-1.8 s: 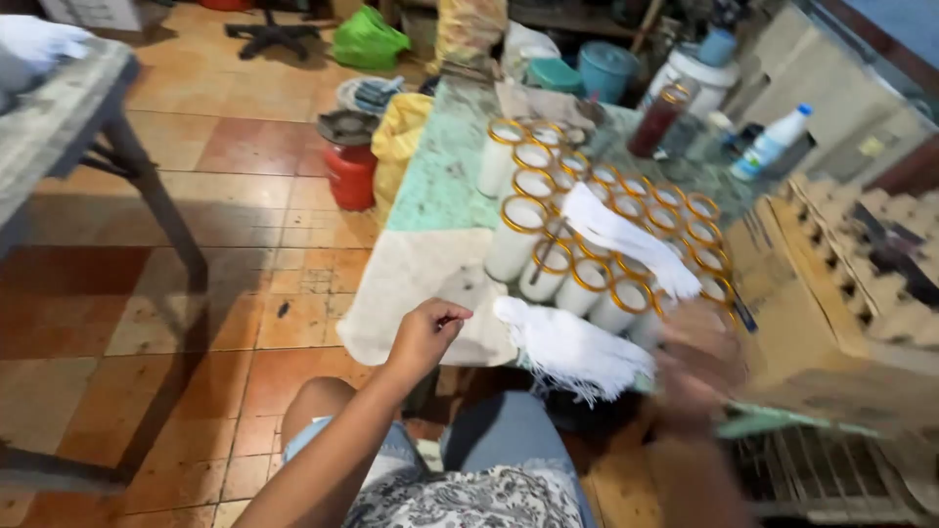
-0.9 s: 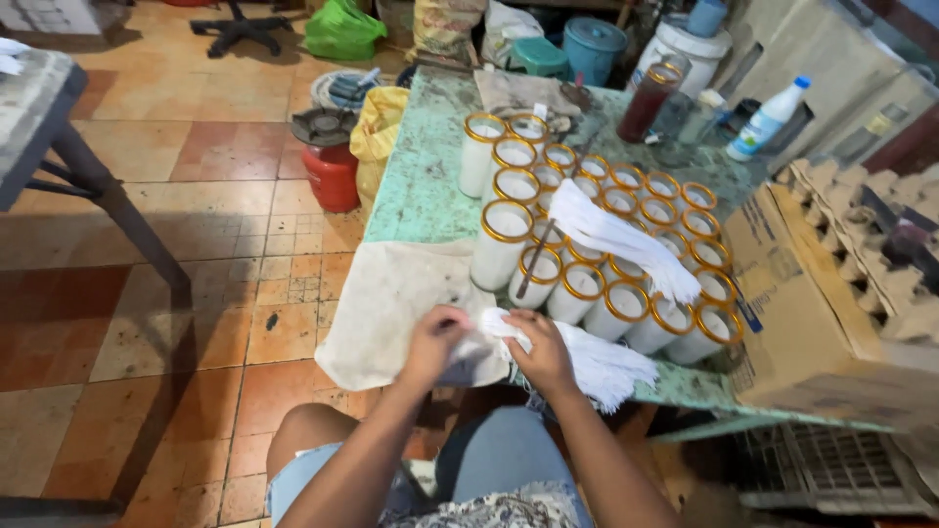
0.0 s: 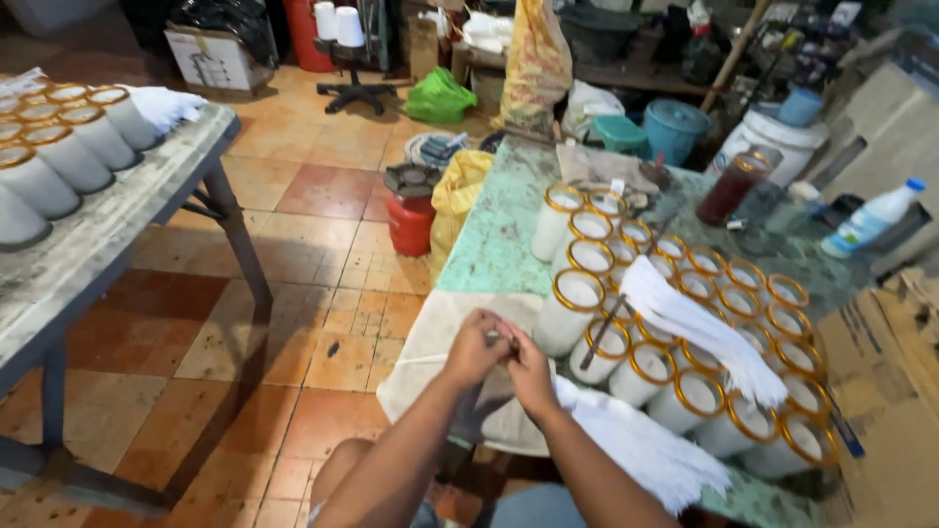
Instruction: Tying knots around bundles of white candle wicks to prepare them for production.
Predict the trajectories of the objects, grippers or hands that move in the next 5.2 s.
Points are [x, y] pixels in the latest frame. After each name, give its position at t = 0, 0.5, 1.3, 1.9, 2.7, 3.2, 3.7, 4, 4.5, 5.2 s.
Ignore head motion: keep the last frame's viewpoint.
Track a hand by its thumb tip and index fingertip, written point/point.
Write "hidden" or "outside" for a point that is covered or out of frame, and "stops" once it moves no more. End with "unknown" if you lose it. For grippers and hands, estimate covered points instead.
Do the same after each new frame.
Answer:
loose white wick strands: [491, 345] [490, 351] [508, 344] [544, 366] [504, 361] [513, 358] [487, 346] [474, 366] [535, 383] [491, 392]
left hand: [502, 345]/[508, 338] [498, 344]/[498, 340] [501, 349]/[504, 341] [501, 364]/[511, 357] [438, 354]/[440, 348] [457, 338]/[458, 337] [405, 324]/[405, 321] [385, 339]/[383, 335] [546, 387]/[546, 378] [525, 391]/[527, 388]
right hand: [499, 351]/[503, 322] [505, 352]/[502, 341] [526, 346]/[525, 344] [590, 386]/[578, 378] [606, 394]/[598, 393] [606, 393]/[599, 391] [575, 381]/[573, 376] [547, 383]/[549, 383] [539, 385]/[541, 388] [514, 382]/[506, 380]

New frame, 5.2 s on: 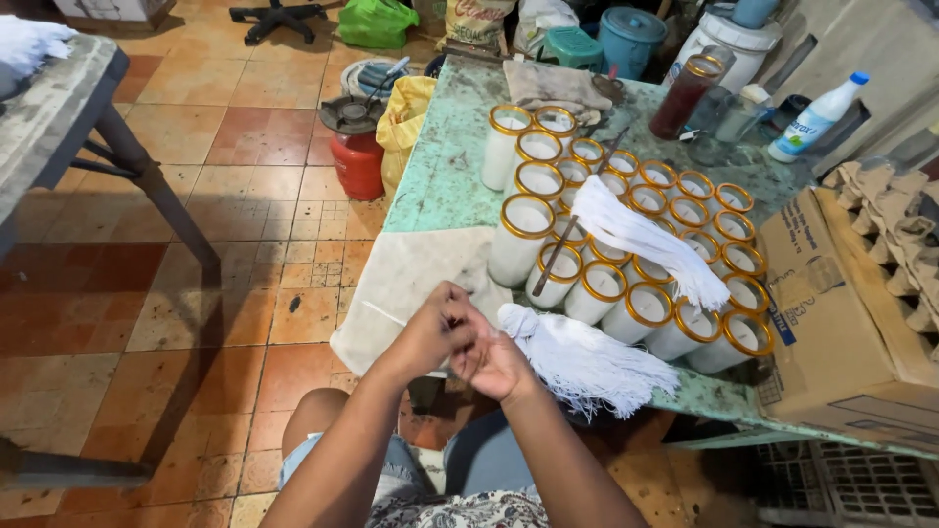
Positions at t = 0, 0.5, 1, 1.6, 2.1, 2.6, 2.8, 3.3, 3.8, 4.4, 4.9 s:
loose white wick strands: [448, 330] [478, 309] [480, 305] [521, 336] [604, 344] [540, 329] [538, 330] [538, 326] [543, 330] [481, 326] [486, 324]
left hand: [480, 325]/[482, 321] [473, 312]/[471, 308] [478, 309]/[477, 308] [500, 335]/[501, 326] [512, 340]/[507, 335] [494, 323]/[494, 325] [490, 319]/[492, 319] [493, 317]/[492, 320] [267, 232]/[272, 243] [476, 322]/[474, 317] [478, 325]/[474, 332]
right hand: [471, 317]/[464, 316] [488, 305]/[485, 305] [489, 303]/[488, 308] [548, 333]/[537, 307] [600, 333]/[597, 331] [521, 331]/[524, 319] [515, 331]/[523, 325] [515, 333]/[527, 333] [515, 337]/[528, 323] [478, 332]/[479, 324] [485, 328]/[486, 328]

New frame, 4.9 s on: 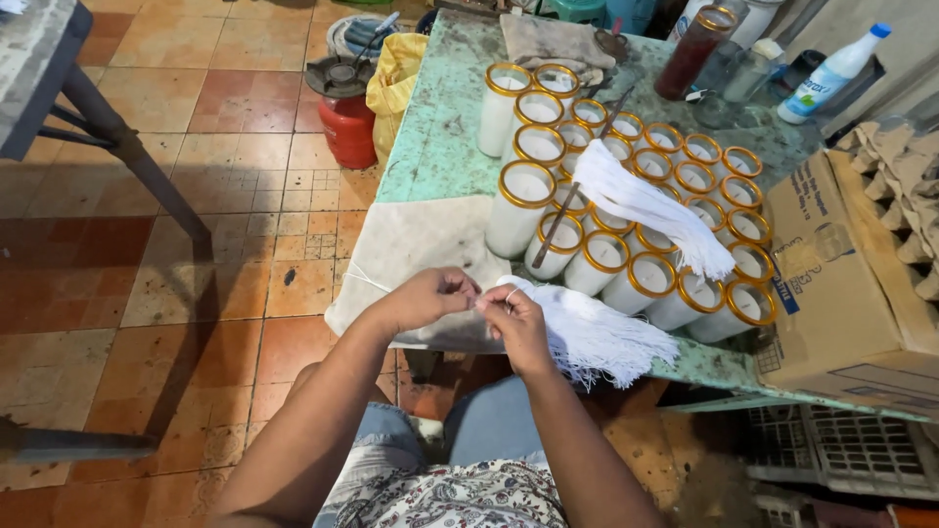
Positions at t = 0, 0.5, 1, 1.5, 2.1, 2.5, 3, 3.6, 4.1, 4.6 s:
loose white wick strands: [481, 298] [473, 284] [461, 290] [466, 289] [447, 279] [479, 308] [487, 302] [482, 300] [489, 306] [480, 278]
left hand: [473, 299]/[469, 306] [417, 270]/[412, 278] [375, 272]/[375, 269] [393, 260]/[394, 258] [349, 258]/[345, 257] [458, 294]/[466, 285] [485, 305]/[483, 303] [472, 291]/[472, 289] [482, 305]/[479, 305] [478, 280]/[477, 278]
right hand: [480, 302]/[482, 302] [541, 295]/[538, 301] [564, 298]/[562, 304] [556, 295]/[556, 297] [538, 299]/[557, 288] [482, 314]/[498, 281] [502, 300]/[516, 278] [485, 298]/[484, 296] [495, 297]/[491, 302] [486, 277]/[484, 277]

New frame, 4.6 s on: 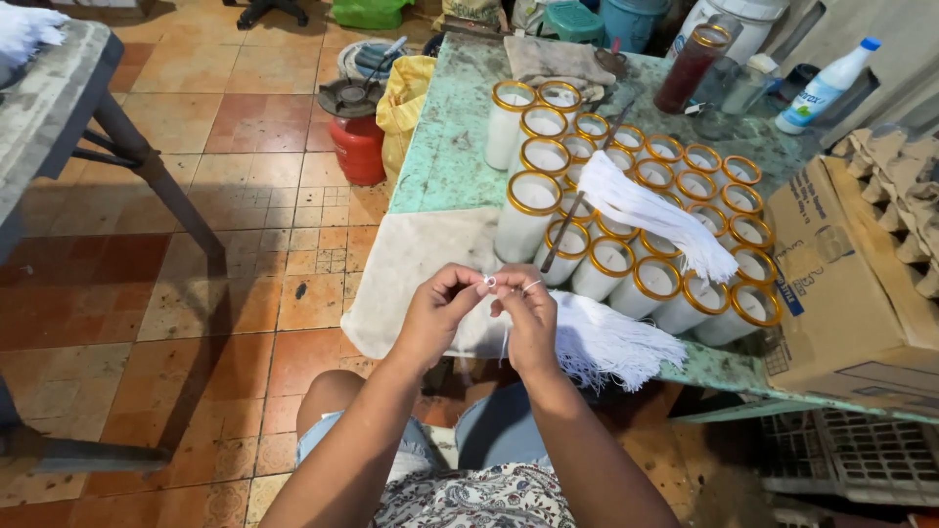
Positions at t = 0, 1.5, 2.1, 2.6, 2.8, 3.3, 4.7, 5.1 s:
knotted bundle of white wicks: [609, 340] [578, 337] [503, 314] [456, 134] [449, 176] stops
loose white wick strands: [491, 283] [671, 136] [602, 355] [528, 345] [518, 323] [487, 275] [468, 241] [448, 240]
left hand: [489, 285]/[489, 283] [519, 301]/[510, 296] [519, 247]/[525, 224] [447, 184]/[456, 162] [444, 246]/[449, 241] [438, 254]/[439, 250] [417, 220]/[419, 219] [428, 224]/[427, 222]
right hand: [496, 282]/[495, 283] [652, 120]/[674, 50] [614, 394]/[559, 378] [513, 361]/[492, 344] [496, 327]/[485, 317] [465, 275]/[464, 266] [445, 261]/[452, 231] [424, 261]/[434, 220]

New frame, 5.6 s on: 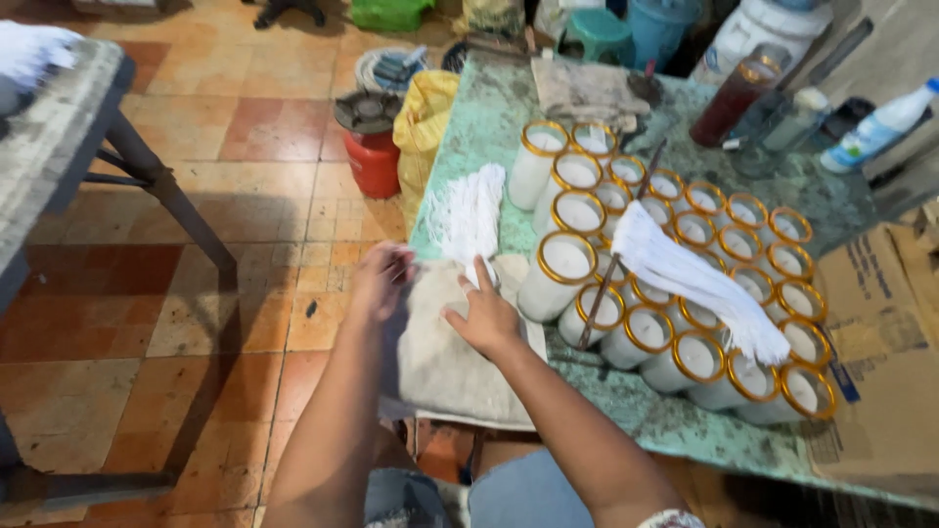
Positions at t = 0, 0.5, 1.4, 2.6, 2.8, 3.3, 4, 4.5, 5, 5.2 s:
loose white wick strands: [472, 292] [500, 290] [516, 355] [508, 338] [506, 340] [503, 349] [504, 340] [485, 379] [502, 332] [502, 334]
left hand: [399, 252]/[402, 250] [276, 263]/[267, 255] [474, 362]/[505, 326] [409, 320]/[412, 317] [410, 326]/[411, 325] [370, 319]/[367, 316] [478, 339]/[476, 340] [480, 343]/[483, 340] [482, 336]/[479, 333] [476, 333]/[473, 331]
right hand: [443, 314]/[461, 281] [470, 301]/[475, 288] [531, 323]/[527, 329] [592, 346]/[584, 346] [587, 346]/[581, 343] [558, 345]/[561, 342] [484, 338]/[484, 338] [476, 345]/[472, 332] [494, 323]/[489, 323] [485, 328]/[490, 324]

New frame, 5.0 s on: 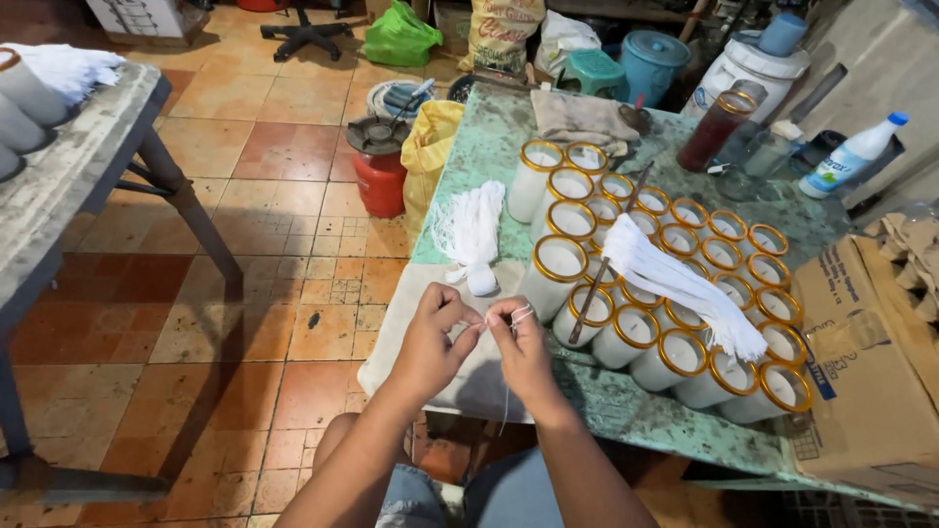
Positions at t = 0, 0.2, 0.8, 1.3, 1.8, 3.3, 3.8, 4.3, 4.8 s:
loose white wick strands: [499, 320] [499, 322] [493, 328] [479, 344] [524, 341] [510, 339] [523, 343] [522, 361] [521, 362]
left hand: [480, 323]/[478, 320] [475, 320]/[472, 319] [478, 323]/[479, 321] [483, 318]/[485, 310] [486, 351]/[486, 352] [273, 279]/[277, 271] [508, 331]/[504, 334] [436, 322]/[436, 333] [426, 345]/[430, 339]
right hand: [491, 311]/[486, 312] [483, 318]/[488, 314] [508, 310]/[500, 310] [468, 370]/[462, 366] [617, 290]/[597, 264] [478, 328]/[482, 304] [504, 343]/[505, 330] [562, 354]/[557, 353] [578, 354]/[574, 356]

